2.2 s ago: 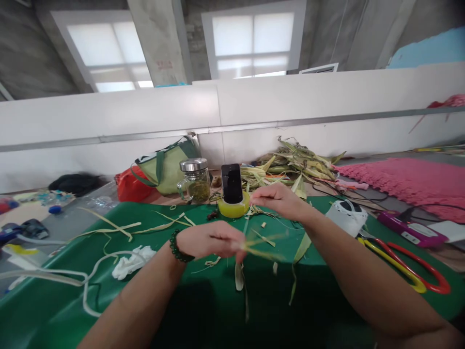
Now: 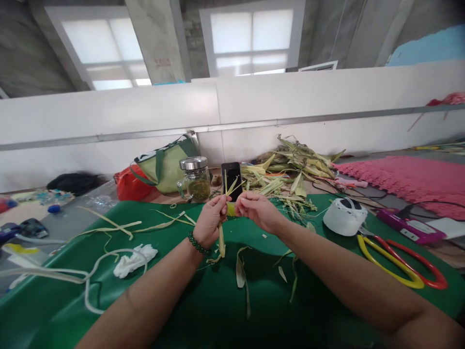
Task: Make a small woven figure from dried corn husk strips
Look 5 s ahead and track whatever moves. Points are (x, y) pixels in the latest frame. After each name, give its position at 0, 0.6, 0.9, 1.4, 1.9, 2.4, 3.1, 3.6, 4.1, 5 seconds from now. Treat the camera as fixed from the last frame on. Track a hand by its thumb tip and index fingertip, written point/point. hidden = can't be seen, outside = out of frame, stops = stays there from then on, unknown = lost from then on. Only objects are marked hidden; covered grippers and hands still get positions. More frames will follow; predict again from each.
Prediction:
bundle of corn husk strips: (225, 201) (212, 198) (237, 205) (229, 202) (240, 225) (225, 205) (218, 197) (230, 204) (233, 207) (214, 201)
thin pale green thread: hidden (236, 189) (248, 228) (248, 229) (263, 223) (276, 216) (272, 215) (269, 214) (269, 214) (245, 222)
left hand: (230, 192)/(231, 199) (219, 187)/(220, 196) (242, 203)/(240, 217) (235, 199)/(238, 207) (238, 227)/(241, 236) (224, 211)/(228, 220) (224, 189)/(225, 196) (237, 197)/(234, 206) (240, 202)/(237, 212) (222, 188)/(222, 190)
right hand: (239, 199)/(241, 207) (252, 190)/(251, 198) (238, 200)/(240, 205) (232, 211)/(236, 215) (244, 213)/(247, 220) (237, 221)/(235, 227) (234, 217)/(230, 222) (231, 218)/(235, 228) (232, 229)/(233, 236) (244, 217)/(244, 224)

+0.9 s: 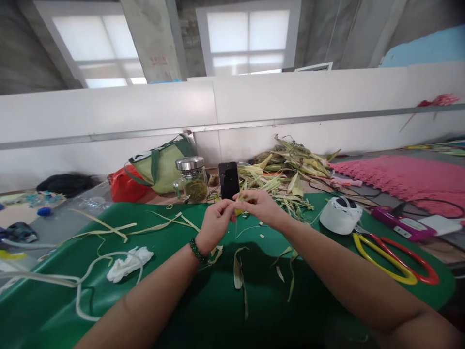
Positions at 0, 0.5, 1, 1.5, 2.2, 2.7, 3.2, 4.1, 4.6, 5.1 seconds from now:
bundle of corn husk strips: (234, 206) (227, 202) (237, 225) (222, 206) (214, 198) (227, 205) (231, 208) (211, 201) (226, 208) (234, 213)
thin pale green thread: (246, 229) (245, 230) (260, 223) (274, 217) (270, 216) (267, 215) (267, 215) (242, 222) (228, 227) hidden
left hand: (239, 203)/(237, 218) (232, 199)/(235, 207) (236, 228)/(238, 237) (222, 212)/(226, 220) (221, 190)/(222, 196) (234, 198)/(231, 207) (237, 203)/(234, 213) (219, 189)/(219, 191) (235, 204)/(237, 207) (242, 208)/(242, 211)
right hand: (235, 201)/(237, 206) (229, 212)/(234, 216) (242, 213)/(245, 220) (234, 222)/(232, 228) (232, 218)/(227, 223) (228, 219)/(232, 229) (229, 230)/(231, 237) (241, 218)/(241, 225) (244, 192)/(243, 195) (237, 201)/(240, 212)

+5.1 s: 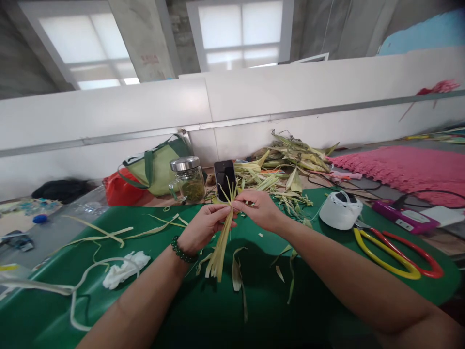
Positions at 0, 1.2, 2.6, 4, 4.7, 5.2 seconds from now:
bundle of corn husk strips: (230, 213) (225, 210) (239, 227) (240, 231) (231, 219) (230, 219)
left hand: (237, 209)/(238, 211) (234, 204)/(232, 205) (246, 212)/(241, 218) (241, 232)/(242, 231) (228, 213)/(231, 218) (228, 210)/(227, 214)
right hand: (233, 201)/(237, 212) (232, 208)/(238, 218) (240, 208)/(245, 214) (242, 214)/(238, 215) (238, 212)/(237, 215) (240, 203)/(239, 208)

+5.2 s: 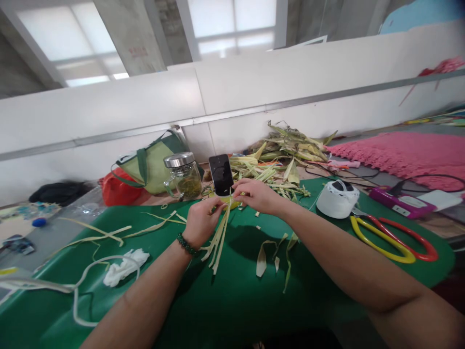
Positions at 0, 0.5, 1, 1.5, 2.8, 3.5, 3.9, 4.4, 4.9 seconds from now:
thin pale green thread: hidden (263, 224) (257, 230) hidden (262, 229) (245, 216) hidden hidden hidden
left hand: (224, 205)/(223, 209) (230, 201)/(230, 211) (231, 205)/(224, 216) (225, 199)/(222, 211) (228, 213)/(230, 217) (223, 199)/(221, 206) (224, 200)/(222, 205) (223, 200)/(221, 206) (213, 198)/(213, 193)
right hand: (236, 198)/(235, 202) (242, 201)/(242, 206) (229, 202)/(235, 202) (229, 205)/(232, 206) (235, 214)/(235, 223) (238, 196)/(243, 201) (223, 212)/(227, 211) (225, 209)/(225, 210) (227, 205)/(230, 211)

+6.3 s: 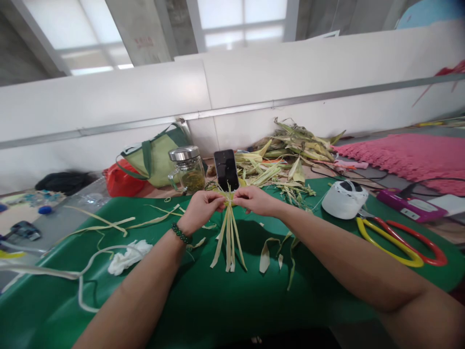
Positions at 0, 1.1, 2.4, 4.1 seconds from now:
bundle of corn husk strips: (230, 211) (232, 213) (234, 203) (231, 230)
left hand: (228, 199)/(227, 208) (234, 196)/(227, 207) (223, 185)/(222, 190) (234, 215)/(235, 220)
right hand: (232, 202)/(236, 206) (233, 185)/(249, 197) (235, 195)/(241, 203) (349, 194)/(349, 202)

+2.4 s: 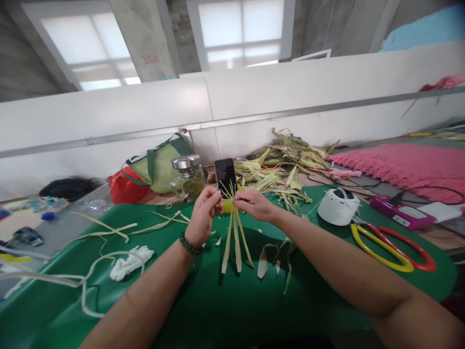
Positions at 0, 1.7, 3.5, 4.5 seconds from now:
bundle of corn husk strips: (234, 209) (231, 236) (247, 228) (252, 235)
red and yellow handled scissors: (382, 240) (382, 240) hidden (310, 291)
thin pale green thread: hidden (260, 242) (266, 223) (278, 224)
left hand: (224, 192)/(223, 197) (233, 221)/(235, 227) (242, 230)/(245, 238) (248, 237)/(249, 249)
right hand: (235, 202)/(240, 210) (339, 201)/(340, 209) unknown

